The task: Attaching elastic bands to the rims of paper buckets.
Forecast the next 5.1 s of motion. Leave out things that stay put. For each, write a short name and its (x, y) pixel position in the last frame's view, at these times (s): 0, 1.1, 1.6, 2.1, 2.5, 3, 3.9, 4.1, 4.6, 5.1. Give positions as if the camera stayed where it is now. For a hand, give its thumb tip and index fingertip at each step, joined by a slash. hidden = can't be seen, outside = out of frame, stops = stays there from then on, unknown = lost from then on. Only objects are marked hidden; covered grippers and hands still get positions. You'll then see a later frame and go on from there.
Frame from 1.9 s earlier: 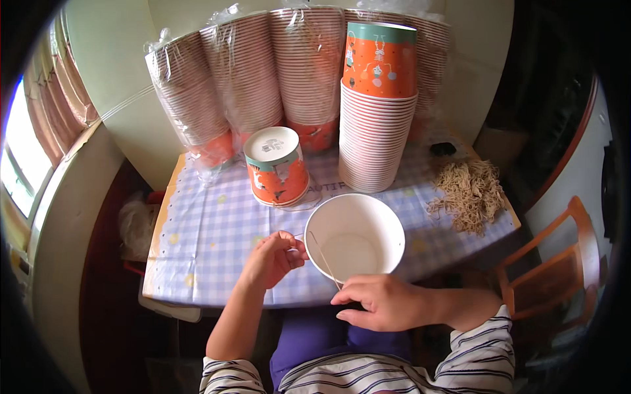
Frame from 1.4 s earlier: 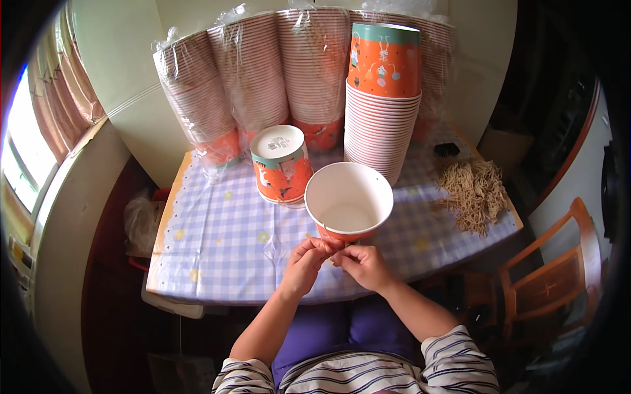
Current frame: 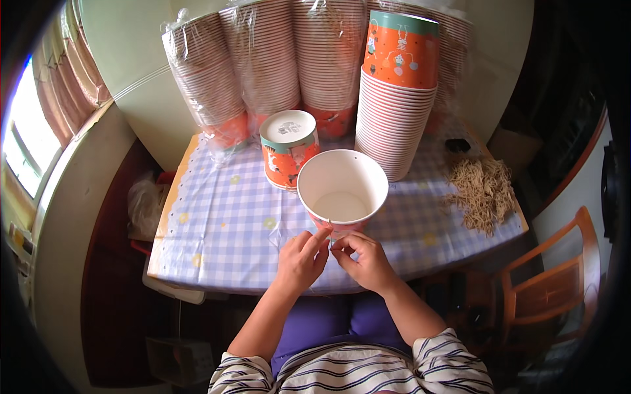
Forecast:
orange paper bucket with white interior: (342, 191) (342, 191) (332, 188) stops
left hand: (324, 244)/(329, 227) (323, 240)/(324, 238) (318, 241)/(319, 241) (317, 239)/(318, 242) (320, 241)/(321, 241) (322, 241)/(318, 236) (319, 242)/(319, 237) (317, 242)/(315, 238) (313, 237)/(313, 238) (313, 236)/(314, 237)
right hand: (337, 252)/(337, 248) (336, 239)/(339, 235) (328, 239)/(322, 238) (330, 236)/(323, 234) (332, 235)/(325, 233) (334, 235)/(328, 233) (330, 236)/(324, 234) (329, 231)/(322, 230) (333, 231)/(331, 230) (328, 233)/(324, 235)

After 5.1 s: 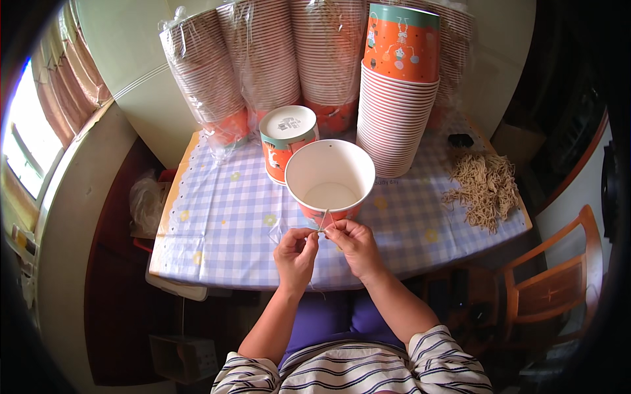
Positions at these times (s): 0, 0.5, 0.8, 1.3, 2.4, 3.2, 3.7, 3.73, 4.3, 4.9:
tan elastic band: (322, 228) (323, 227) (326, 230) (323, 233) (333, 238) (356, 266) (355, 267) (355, 267) (355, 267) (364, 220)
left hand: (313, 233)/(314, 234) (312, 233)/(314, 235) (321, 239)/(324, 236) (324, 248)/(323, 247) (321, 253)/(320, 244) (337, 216)/(343, 202) (339, 217)/(346, 203) (339, 217)/(346, 203) (337, 213)/(344, 201) (361, 280)/(366, 264)
right hand: (328, 229)/(325, 231) (327, 229)/(328, 229) (330, 227)/(332, 225) (324, 238)/(322, 238) (332, 213)/(329, 213) (344, 219)/(341, 219) (342, 218)/(338, 220) (342, 218)/(338, 221) (342, 217)/(339, 222) (376, 219)/(365, 222)

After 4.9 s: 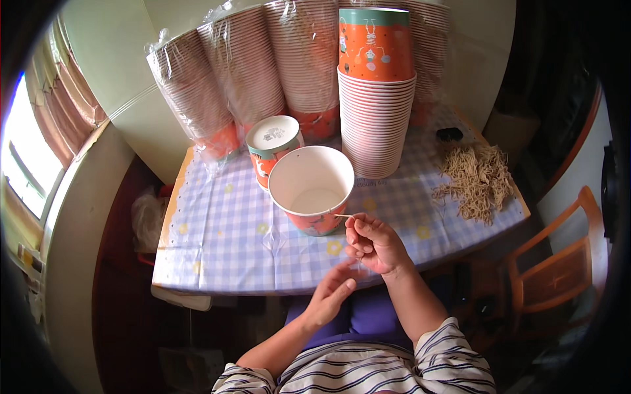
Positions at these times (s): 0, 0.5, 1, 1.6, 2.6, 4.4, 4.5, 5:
orange paper bucket with white interior: (312, 188) (346, 199) stops
tan elastic band: (349, 222) (385, 239) (343, 270) (350, 269) (361, 274) (375, 212) (378, 214) (381, 220)
left hand: (352, 280)/(357, 265) (316, 280)/(324, 291) (340, 272)/(344, 287) (335, 278)/(349, 287) (337, 290)/(338, 290) (293, 194)/(294, 189) (298, 193)/(299, 188) (301, 193)/(302, 189)
right hand: (361, 219)/(351, 223) (415, 192)/(406, 194) (338, 292)/(337, 253) (357, 262)/(359, 260) (344, 299)/(327, 274) (323, 185)/(324, 185) (320, 187)/(321, 186) (317, 185)/(319, 187)

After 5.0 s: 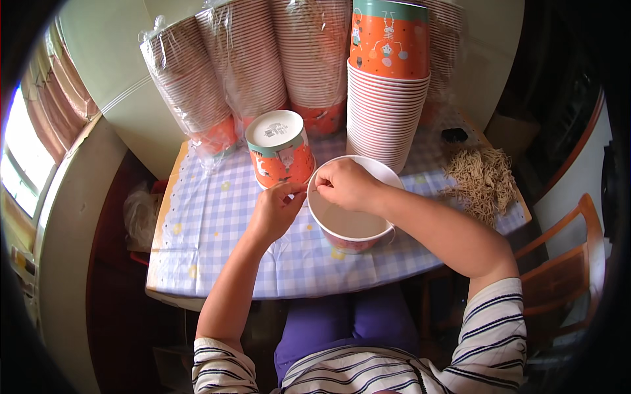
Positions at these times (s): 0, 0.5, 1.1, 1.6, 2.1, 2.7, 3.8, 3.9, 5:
orange paper bucket with white interior: (354, 207) (354, 207) (352, 206) (341, 210) (341, 218) (347, 219) (343, 219) (343, 219) (319, 207)
tan elastic band: (388, 225) (389, 227) (323, 194) (338, 237) (342, 237) (332, 247) (324, 247) (323, 247) (312, 244)
left hand: (303, 194)/(305, 189) (305, 196)/(307, 188) (288, 201)/(293, 202) (305, 263)/(308, 262) (297, 255)/(301, 258) (318, 252)/(319, 241) (312, 255)/(310, 250) (312, 256)/(310, 251) (310, 261)/(308, 259)
right hand: (321, 186)/(323, 188) (318, 188)/(315, 187) (325, 197)/(327, 187) (361, 251)/(353, 235) (365, 229)/(369, 222) (326, 244)/(325, 237) (332, 255)/(328, 249) (333, 255)/(331, 250) (326, 260)/(319, 253)

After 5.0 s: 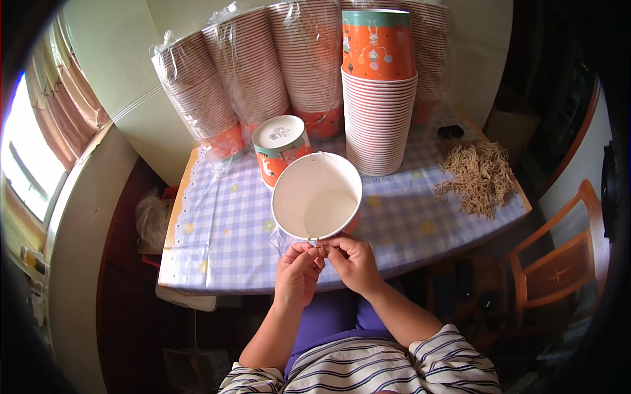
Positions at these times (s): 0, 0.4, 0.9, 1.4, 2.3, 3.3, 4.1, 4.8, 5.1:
tan elastic band: (314, 234) (311, 214) (319, 224) (326, 213) (325, 207) (316, 220) stops
left hand: (312, 250)/(310, 248) (311, 250)/(307, 248) (315, 251)/(312, 245) (318, 252)/(318, 242) (311, 249)/(310, 249) (307, 244)/(309, 243) (318, 249)/(315, 241) (307, 244)/(306, 245) (299, 250)/(299, 240)

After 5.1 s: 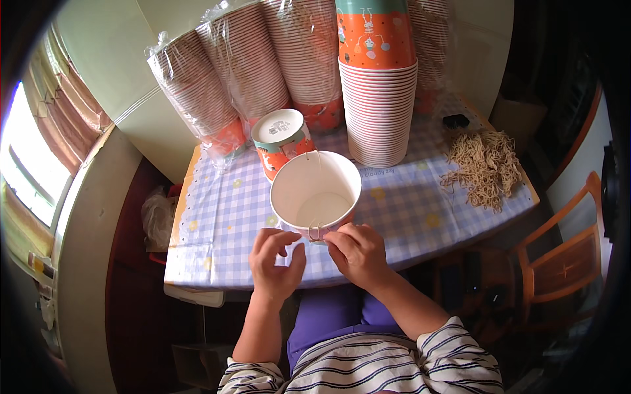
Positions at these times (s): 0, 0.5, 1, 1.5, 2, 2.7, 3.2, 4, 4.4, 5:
orange paper bucket with white interior: (317, 193) (314, 194) (315, 195) (315, 196) (310, 197) (301, 204) (305, 201) (309, 197) stops
tan elastic band: (317, 217) (311, 208) (310, 208) (303, 209) (308, 212) (309, 224) (341, 159) (336, 230) stops
left hand: (299, 246)/(299, 237) (316, 254)/(315, 248) (317, 255)/(317, 251) (311, 264)/(312, 260) (323, 275)/(326, 272) (318, 278)/(322, 275) (312, 250)/(318, 224) (326, 237)/(329, 228) stops
right hand: (331, 243)/(329, 238) (331, 244)/(327, 239) (332, 242)/(331, 240) (324, 255)/(320, 246) (330, 236)/(331, 233) (337, 216)/(320, 207) (360, 167)/(364, 164) (340, 243)/(339, 241) (335, 238)/(333, 236) (334, 242)/(334, 238)

